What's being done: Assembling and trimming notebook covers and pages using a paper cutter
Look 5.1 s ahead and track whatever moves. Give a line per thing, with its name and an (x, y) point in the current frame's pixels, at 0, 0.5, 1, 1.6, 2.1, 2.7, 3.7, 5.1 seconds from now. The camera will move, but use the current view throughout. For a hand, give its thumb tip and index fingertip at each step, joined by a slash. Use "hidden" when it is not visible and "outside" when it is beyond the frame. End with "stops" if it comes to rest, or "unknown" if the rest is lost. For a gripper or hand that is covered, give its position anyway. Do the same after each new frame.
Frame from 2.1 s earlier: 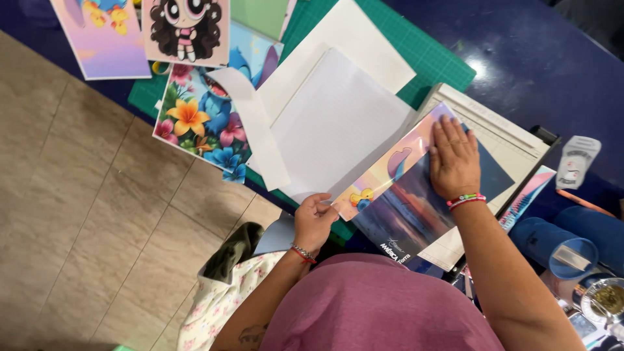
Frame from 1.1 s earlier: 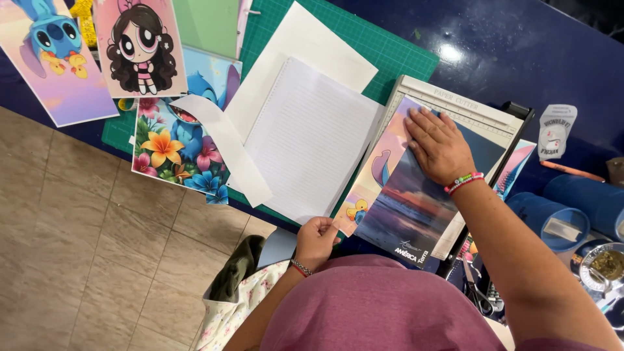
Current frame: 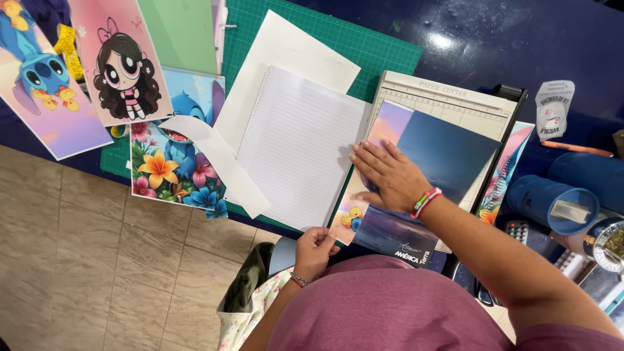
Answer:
sunset notebook cover with pastel cartoon strip: (414, 183) (412, 182) (416, 184) (420, 187) (420, 187) (422, 186) (433, 188) (446, 172)
left hand: (334, 233)/(333, 234) (333, 232)/(332, 234) (341, 238)/(339, 238) (341, 239)/(339, 239) (344, 241)/(341, 239) (344, 241)/(342, 239) (337, 250)/(334, 234) (394, 143)/(418, 118)
right hand: (351, 198)/(348, 156) (366, 180)/(363, 122) (369, 129)/(374, 92) (353, 160)/(371, 105) (355, 194)/(371, 115) (363, 192)/(373, 116) (377, 168)/(385, 105) (365, 266)/(355, 228)

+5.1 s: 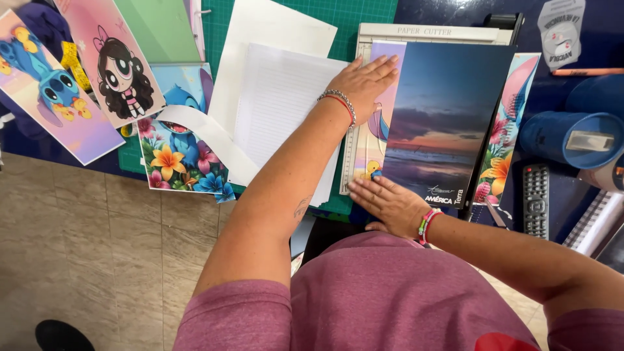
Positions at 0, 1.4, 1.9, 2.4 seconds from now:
left hand: (377, 101)/(399, 71) (360, 132)/(397, 69) stops
right hand: (364, 230)/(349, 193) (383, 202)/(364, 185) (376, 165)/(362, 148) (378, 199)/(357, 183)

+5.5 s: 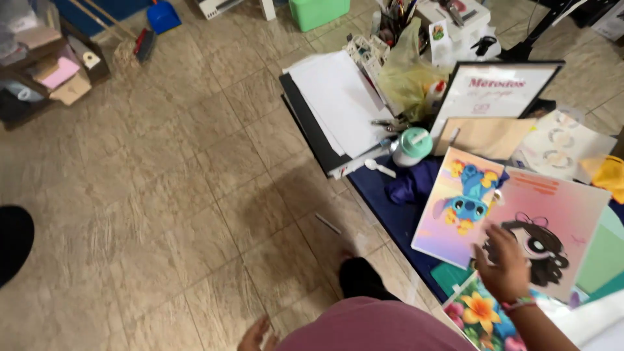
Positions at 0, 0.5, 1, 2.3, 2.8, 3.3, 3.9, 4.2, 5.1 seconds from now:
sunset notebook cover with pastel cartoon strip: hidden hidden hidden outside outside outside outside outside (580, 340)
yellow squeegee with black edge: hidden hidden hidden hidden (350, 224) outside outside outside outside
translucent yellow plastic bag: (409, 80) (409, 80) (418, 78) (391, 106) (391, 106) hidden hidden hidden hidden
right hand: (475, 249)/(486, 230) (347, 111)/(348, 93) (390, 84)/(403, 74) (377, 58)/(380, 54) (343, 222)/(347, 228) outside outside outside outside

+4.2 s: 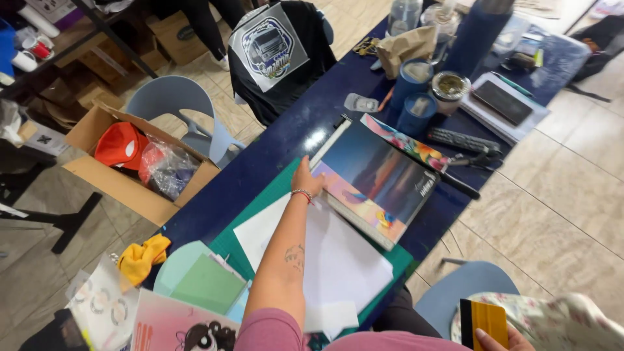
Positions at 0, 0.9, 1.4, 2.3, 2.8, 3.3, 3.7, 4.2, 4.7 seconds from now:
sunset notebook cover with pastel cartoon strip: (374, 181) (326, 219) (333, 218) (347, 213) stops
yellow squeegee with black edge: (484, 325) (414, 220) (366, 230) (356, 185) (358, 143) (362, 192) (357, 166) (364, 191) (363, 149)
left hand: (324, 173)/(306, 156) (361, 249)/(352, 246) (369, 255)/(370, 258) (374, 256)/(378, 263) (368, 254)/(373, 261) (371, 259)/(374, 263) (370, 256)/(376, 262) stops
right hand: (479, 330)/(480, 319) (418, 227)/(413, 218) (374, 232)/(369, 224) (364, 186)/(362, 181) (366, 144)/(363, 141) (370, 189)/(366, 189) (365, 165)/(362, 161) (369, 186)/(363, 184) (375, 146)/(373, 147)

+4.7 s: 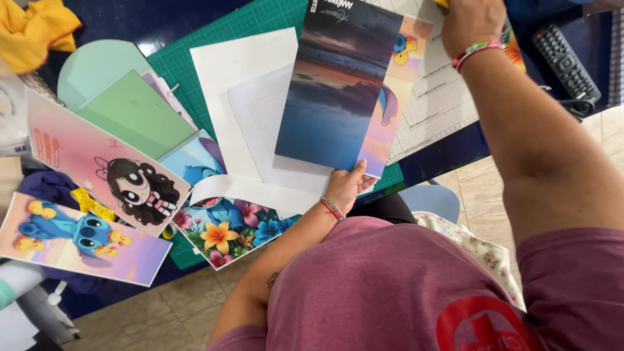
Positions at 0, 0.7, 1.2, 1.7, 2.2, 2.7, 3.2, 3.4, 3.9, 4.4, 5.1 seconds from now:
sunset notebook cover with pastel cartoon strip: (352, 83) (354, 81) (352, 83) (352, 85) (349, 90) (348, 93) (349, 93) (347, 93) (341, 94) (341, 89) (328, 70)
yellow squeegee with black edge: (442, 4) (393, 107) (366, 190) (416, 142) (396, 139) (405, 152) (398, 145) (393, 157) (371, 129) (387, 148) (468, 169)
left hand: (366, 162)/(369, 172) (346, 149)/(356, 145) (348, 152)/(361, 157) (358, 151)/(358, 147) (355, 150)/(355, 147) (356, 152)/(356, 149) (357, 150)/(357, 146) (355, 149)/(354, 145) (351, 147)/(348, 142) (347, 142)/(342, 137) (290, 147)/(286, 127)
right hand: (464, 10)/(458, 10) (405, 103)/(401, 100) (374, 189)/(370, 185) (413, 149)/(429, 133) (392, 148)/(407, 124) (402, 160)/(420, 140) (395, 151)/(410, 133) (392, 164)/(400, 146) (378, 134)/(380, 119) (391, 158)/(386, 141) (462, 125)/(459, 112)

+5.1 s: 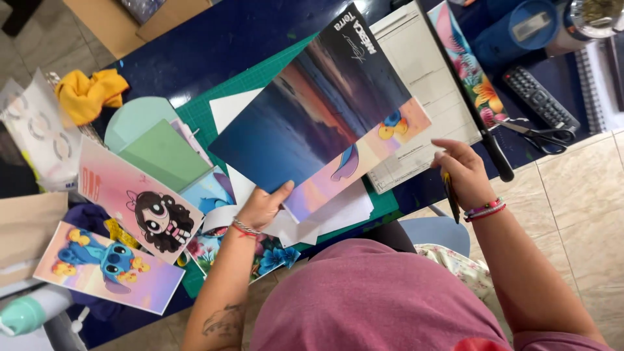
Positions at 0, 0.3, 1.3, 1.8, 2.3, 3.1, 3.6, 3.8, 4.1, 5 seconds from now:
sunset notebook cover with pastel cartoon strip: (320, 115) (346, 117) (406, 129) (407, 122) (402, 127) stops
yellow squeegee with black edge: (450, 195) (468, 206) (412, 243) (410, 238) (420, 253) (444, 214) (441, 191) stops
white backing paper strip: (222, 216) (222, 216) (222, 216) (222, 216) (222, 216) (222, 216) (222, 216) (222, 216) (222, 216) (287, 260)
left hand: (287, 180)/(285, 163) (282, 178)/(288, 167) (334, 114)/(329, 107) (326, 109)/(329, 107) (377, 282)/(371, 282) outside unknown
right hand: (438, 156)/(435, 144) (451, 162)/(453, 157) (393, 213)/(395, 218) (390, 205)/(391, 212) (385, 215)/(404, 231) (455, 210)/(461, 213) (408, 220)/(432, 206) (384, 234)/(400, 215) (314, 256)/(322, 240) (279, 284)/(271, 281)

